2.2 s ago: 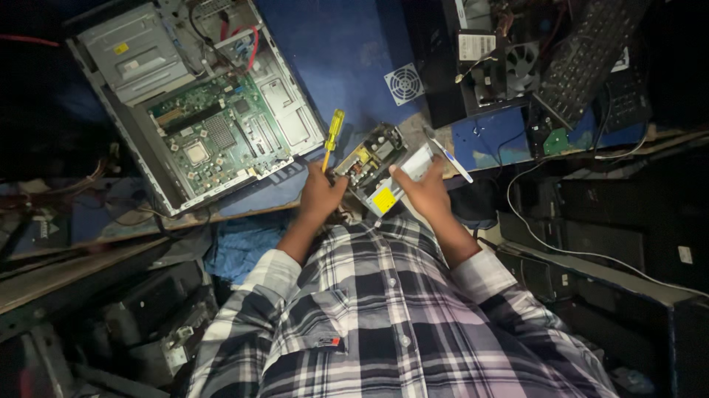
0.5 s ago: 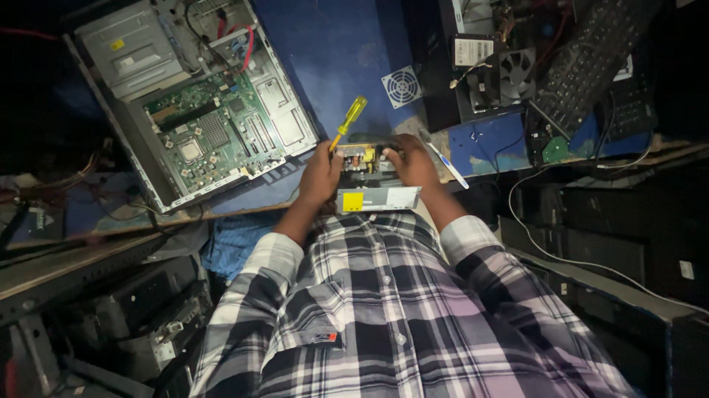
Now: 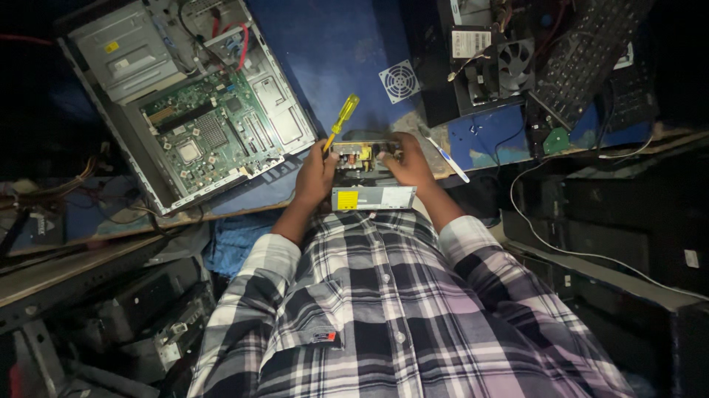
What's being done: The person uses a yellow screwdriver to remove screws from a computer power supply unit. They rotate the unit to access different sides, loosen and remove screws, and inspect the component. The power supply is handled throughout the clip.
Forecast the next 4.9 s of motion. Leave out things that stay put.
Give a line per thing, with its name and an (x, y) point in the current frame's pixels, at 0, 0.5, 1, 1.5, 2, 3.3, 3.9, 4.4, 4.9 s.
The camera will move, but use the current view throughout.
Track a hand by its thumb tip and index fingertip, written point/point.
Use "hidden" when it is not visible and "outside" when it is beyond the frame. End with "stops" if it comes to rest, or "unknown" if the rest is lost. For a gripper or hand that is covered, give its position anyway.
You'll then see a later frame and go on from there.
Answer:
yellow screwdriver: (332, 136) (333, 140) (332, 143) (332, 143) (332, 143) (333, 144) (336, 152) (337, 155) (327, 156)
left hand: (335, 153)/(325, 141) (336, 161)/(326, 144) (336, 166)/(328, 150) (336, 167)/(327, 150) (336, 166)/(328, 151) (337, 167)/(328, 151) (339, 173)/(336, 153) (343, 192)/(336, 154) (336, 182)/(328, 160)
right hand: (382, 157)/(393, 135) (378, 176)/(394, 138) (377, 178)/(394, 139) (378, 179)/(396, 136) (378, 178)/(395, 135) (411, 176)/(407, 152) (398, 202)/(407, 159) (394, 178)/(399, 164) (394, 172)/(403, 164)

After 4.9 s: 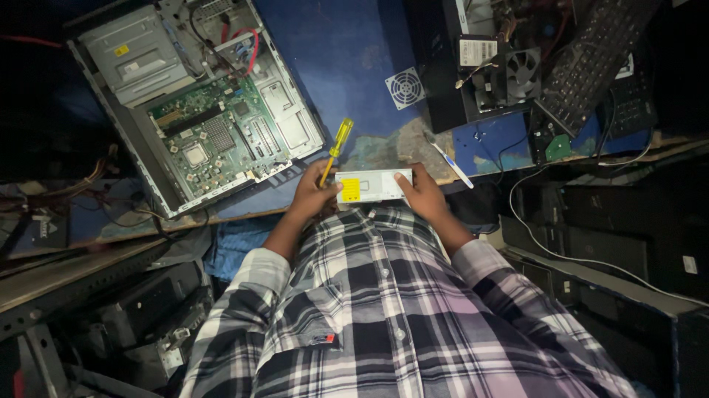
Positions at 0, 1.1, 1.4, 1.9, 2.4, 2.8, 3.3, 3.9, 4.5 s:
grey metal power supply unit: (373, 186) (382, 182) (389, 195) (392, 195) (378, 175) (372, 179) (374, 176) (376, 175) (378, 180)
left hand: (339, 186)/(332, 164) (331, 190)/(328, 166) (349, 195)/(328, 158) (355, 195)/(329, 155) (350, 192)/(338, 166) (345, 186)/(336, 170) stops
right hand: (398, 177)/(407, 169) (388, 197)/(396, 172) (400, 195)/(399, 185) (399, 207)/(396, 182) (389, 194)/(389, 159) (382, 197)/(379, 164) (385, 184)/(403, 144) (391, 185)/(410, 148) (395, 193)/(413, 152)

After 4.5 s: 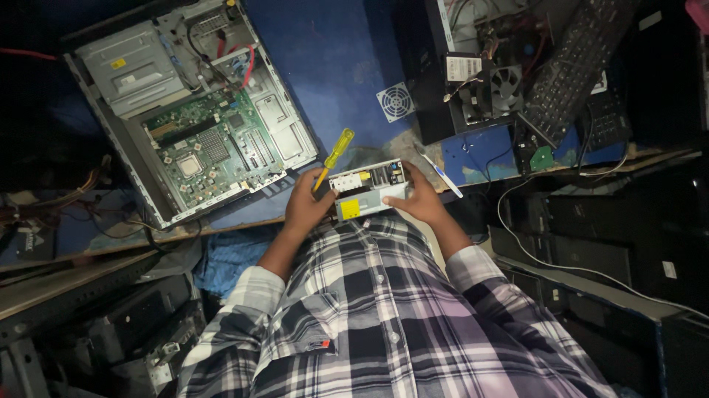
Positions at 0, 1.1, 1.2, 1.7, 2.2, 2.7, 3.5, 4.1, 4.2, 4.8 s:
yellow screwdriver: (327, 168) (399, 181) (406, 168) (451, 160) (448, 148) (390, 143) (363, 169) (368, 179) stops
left hand: (335, 191)/(323, 171) (394, 190)/(407, 181) (391, 149)/(397, 139) (413, 119)/(418, 114) (412, 109)/(413, 105) (320, 105)/(322, 94) (277, 141)/(280, 133) (284, 150)/(286, 143) stops
right hand: (386, 201)/(402, 161) (405, 202)/(409, 194) (420, 204)/(424, 198) (458, 201)/(461, 211) (455, 187)/(458, 194) (421, 178)/(421, 182) (403, 194)/(408, 200) (422, 206)/(411, 214) (423, 202)/(411, 215) (426, 221)/(416, 213)

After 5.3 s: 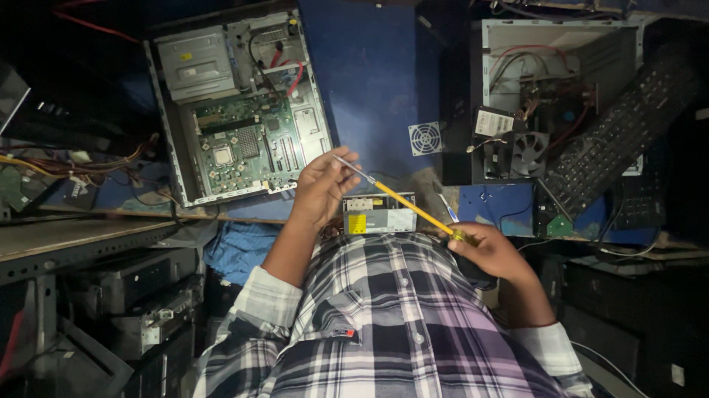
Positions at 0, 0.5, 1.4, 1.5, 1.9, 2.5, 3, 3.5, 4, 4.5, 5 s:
yellow screwdriver: (404, 202) (418, 193) (448, 195) (455, 198) (470, 207) (462, 208) (487, 221) (504, 228) (502, 230) (505, 235) (498, 231)
left hand: (336, 163)/(345, 152) (379, 235)/(374, 189) (394, 229)/(389, 193) (395, 231)/(389, 192) (397, 226)/(386, 195) (388, 223)/(394, 183) (404, 224)/(392, 190) (405, 222)/(390, 194) (402, 225)/(405, 193) (420, 223)/(412, 190) (418, 222)/(410, 194)
right hand: (449, 246)/(441, 234) (458, 242)/(452, 232) (482, 247)/(481, 238) (489, 249)/(491, 238) (516, 259)/(521, 239) (506, 258)/(510, 243) (529, 272)/(540, 254) (547, 267)/(561, 245) (545, 269)/(555, 248) (549, 277)/(563, 259) (539, 270)/(550, 252)

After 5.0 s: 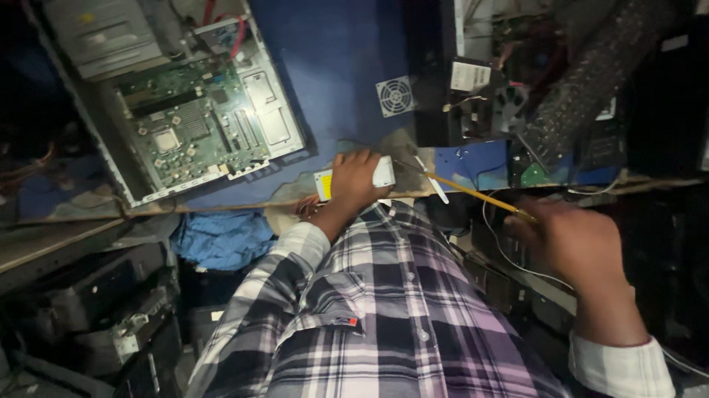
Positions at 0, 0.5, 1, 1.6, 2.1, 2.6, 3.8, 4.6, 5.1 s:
yellow screwdriver: (469, 191) (452, 175) (391, 146) (377, 137) (379, 131) (375, 125) stops
left hand: (389, 187)/(378, 158) (387, 188)/(377, 158) (384, 190)/(374, 160) (381, 189)/(373, 161) (383, 194)/(375, 163) (373, 193)/(375, 159) (375, 199)/(380, 161) (324, 205)/(313, 163) (325, 203)/(314, 166)
right hand: (511, 226)/(522, 206) (487, 213)/(500, 202) (416, 186)/(421, 176) (398, 175)/(399, 163) (396, 179)/(406, 153) (374, 196)/(383, 159) (386, 169)/(383, 163) stops

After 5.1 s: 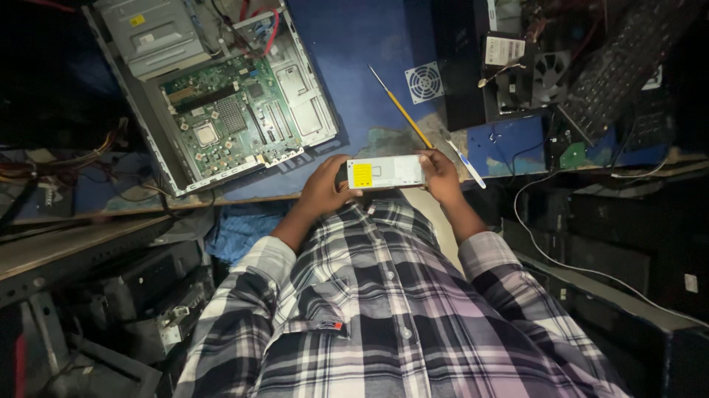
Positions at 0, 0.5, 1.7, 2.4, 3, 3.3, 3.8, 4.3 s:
left hand: (360, 194)/(349, 157) (361, 191)/(349, 157) (353, 194)/(346, 157) (353, 195)/(348, 153) (355, 200)/(347, 152) (356, 204)/(347, 151) (356, 210)/(348, 150) (359, 215)/(345, 148)
right hand: (422, 158)/(416, 155) (424, 159)/(418, 153) (405, 189)/(417, 154) (404, 188)/(421, 150) (407, 194)/(425, 164) (407, 196)/(423, 171) (409, 206)/(429, 188) (410, 211)/(425, 201)

